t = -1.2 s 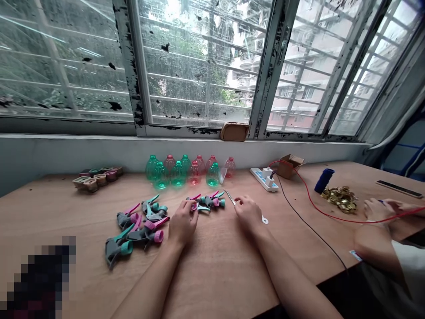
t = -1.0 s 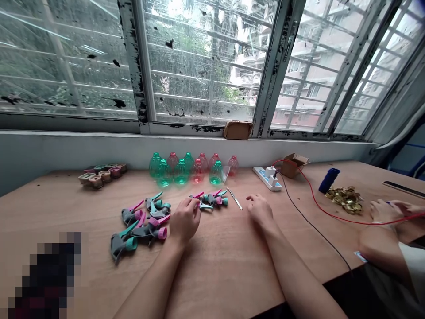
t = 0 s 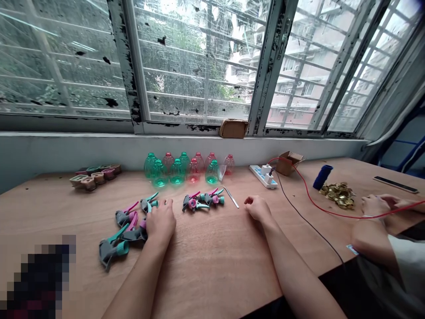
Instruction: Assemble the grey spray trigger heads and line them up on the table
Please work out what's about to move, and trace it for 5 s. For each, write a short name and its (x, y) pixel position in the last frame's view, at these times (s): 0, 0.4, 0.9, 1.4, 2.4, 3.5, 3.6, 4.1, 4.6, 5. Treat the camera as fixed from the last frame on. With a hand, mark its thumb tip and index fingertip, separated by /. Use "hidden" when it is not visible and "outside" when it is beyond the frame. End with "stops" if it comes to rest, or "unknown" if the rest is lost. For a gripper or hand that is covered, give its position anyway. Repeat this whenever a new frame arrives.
grey spray head with teal trigger and collar: hidden hidden (155, 217) (213, 224) (215, 229) (211, 224) (211, 226) stops
small white washer: hidden hidden hidden (226, 202) (227, 203) (222, 220) (219, 223) hidden hidden hidden
left hand: (170, 212)/(172, 204) (172, 212)/(170, 204) (167, 209)/(171, 198) (217, 227)/(227, 219) (219, 236)/(225, 222) (215, 229)/(219, 222) (215, 229)/(220, 221) (216, 230)/(221, 222) stops
right hand: (250, 206)/(246, 205) (227, 211)/(222, 211) (223, 213)/(221, 214) (226, 205)/(224, 202) (227, 205)/(228, 201) (222, 222)/(223, 220) (221, 225)/(221, 222) (218, 225)/(218, 223) (218, 226)/(218, 227) (217, 227)/(216, 227)

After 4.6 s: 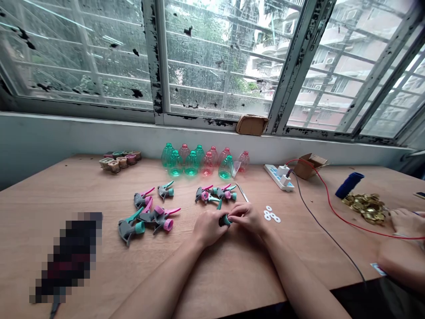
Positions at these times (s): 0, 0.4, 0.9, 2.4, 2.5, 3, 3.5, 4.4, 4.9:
grey spray head with teal trigger and collar: (223, 220) (223, 219) (224, 220) (225, 218) (225, 217) (225, 219) (207, 192) (194, 192) (194, 192)
left hand: (227, 224)/(232, 216) (226, 224)/(232, 218) (226, 225)/(233, 217) (228, 223)/(232, 214) (228, 223)/(233, 215) (229, 225)/(233, 219) (207, 200)/(215, 188) (171, 185)/(179, 178) (165, 191)/(170, 191)
right hand: (228, 219)/(228, 219) (228, 219)/(226, 219) (228, 219)/(229, 222) (237, 207)/(235, 210) (239, 210)/(235, 213) (233, 217)/(230, 221) (236, 201)/(234, 210) stops

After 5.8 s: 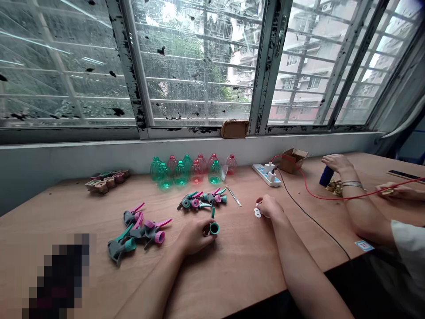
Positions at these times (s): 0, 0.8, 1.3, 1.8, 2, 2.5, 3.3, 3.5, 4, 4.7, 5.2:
grey spray head with teal trigger and collar: (211, 229) (208, 225) stops
small white washer: (258, 206) (219, 206) (221, 213) (220, 214) (218, 216) (210, 211) (209, 221) (208, 221) hidden hidden hidden
left hand: (213, 235)/(216, 230) (212, 232)/(214, 226) (211, 230)/(213, 224) (210, 229)/(212, 222) (210, 228)/(212, 224) (208, 227)/(209, 221) (207, 228)/(211, 218) (208, 227)/(211, 219) (207, 229)/(207, 226) (209, 228)/(209, 226) (210, 229)/(213, 225)
right hand: (259, 206)/(258, 204) (221, 211)/(217, 209) (219, 214)/(220, 215) (219, 214)/(221, 215) (217, 218)/(217, 218) (210, 211)/(212, 214) (209, 220)/(209, 220) (209, 221)/(208, 221) (210, 222)/(210, 224) stops

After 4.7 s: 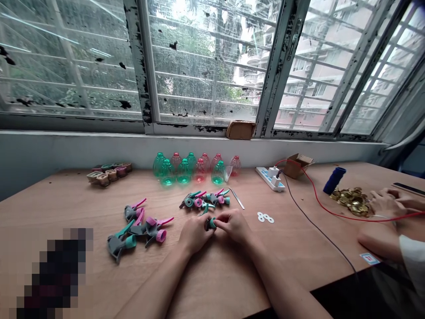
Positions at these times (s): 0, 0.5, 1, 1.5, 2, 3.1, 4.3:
grey spray head with teal trigger and collar: (210, 223) (211, 224) (210, 224) (210, 224) (211, 220) (180, 197) (177, 204)
left hand: (212, 229)/(212, 227) (214, 230)/(216, 226) (215, 230)/(216, 227) (214, 229)/(216, 225) (215, 224)/(216, 221) (175, 203)/(183, 194) unknown
right hand: (214, 222)/(214, 226) (216, 225)/(214, 225) (215, 225)/(212, 224) (214, 223)/(213, 225) (222, 207)/(221, 220) (219, 210)/(219, 223) (218, 210)/(218, 224)

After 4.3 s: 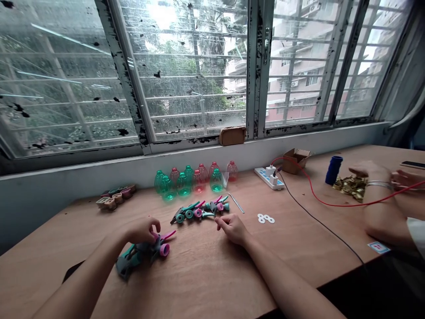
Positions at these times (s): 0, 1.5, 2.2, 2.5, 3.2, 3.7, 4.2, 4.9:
small white washer: hidden hidden hidden hidden (260, 217) (259, 215) (230, 226) (210, 233)
right hand: (215, 218)/(218, 232) (217, 219)/(218, 228) (217, 220)/(222, 234) (220, 215)/(220, 224) (265, 218)/(259, 217) (264, 220)/(262, 216) (231, 227)/(231, 225) (210, 232)/(211, 231)

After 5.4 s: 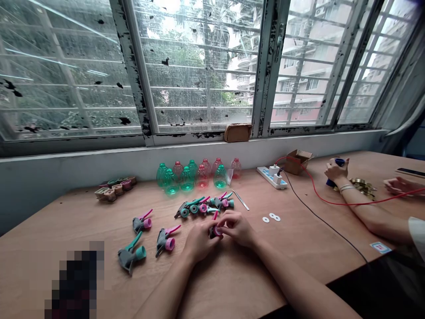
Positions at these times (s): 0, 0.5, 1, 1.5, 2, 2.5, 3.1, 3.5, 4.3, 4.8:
grey spray head with pink trigger and collar: (215, 230) (215, 231) (215, 231) (213, 230) (214, 231) (215, 231) (216, 232) (215, 231) (172, 195) (175, 207)
small white washer: hidden hidden hidden hidden hidden hidden hidden hidden (175, 194) (178, 207)
left hand: (219, 237)/(224, 224) (218, 237)/(224, 225) (218, 236)/(223, 229) (217, 236)/(222, 228) (217, 237)/(223, 231) (217, 237)/(223, 231) (215, 237)/(221, 230) (216, 236)/(222, 228) (181, 199)/(178, 192) (173, 215)/(180, 203)
right hand: (217, 230)/(217, 228) (218, 231)/(216, 231) (218, 232)/(217, 232) (219, 231)/(216, 231) (219, 234)/(216, 234) (218, 233)/(216, 233) (218, 232)/(217, 236) (217, 232)/(216, 233) (221, 220)/(223, 226) (221, 222)/(223, 229)

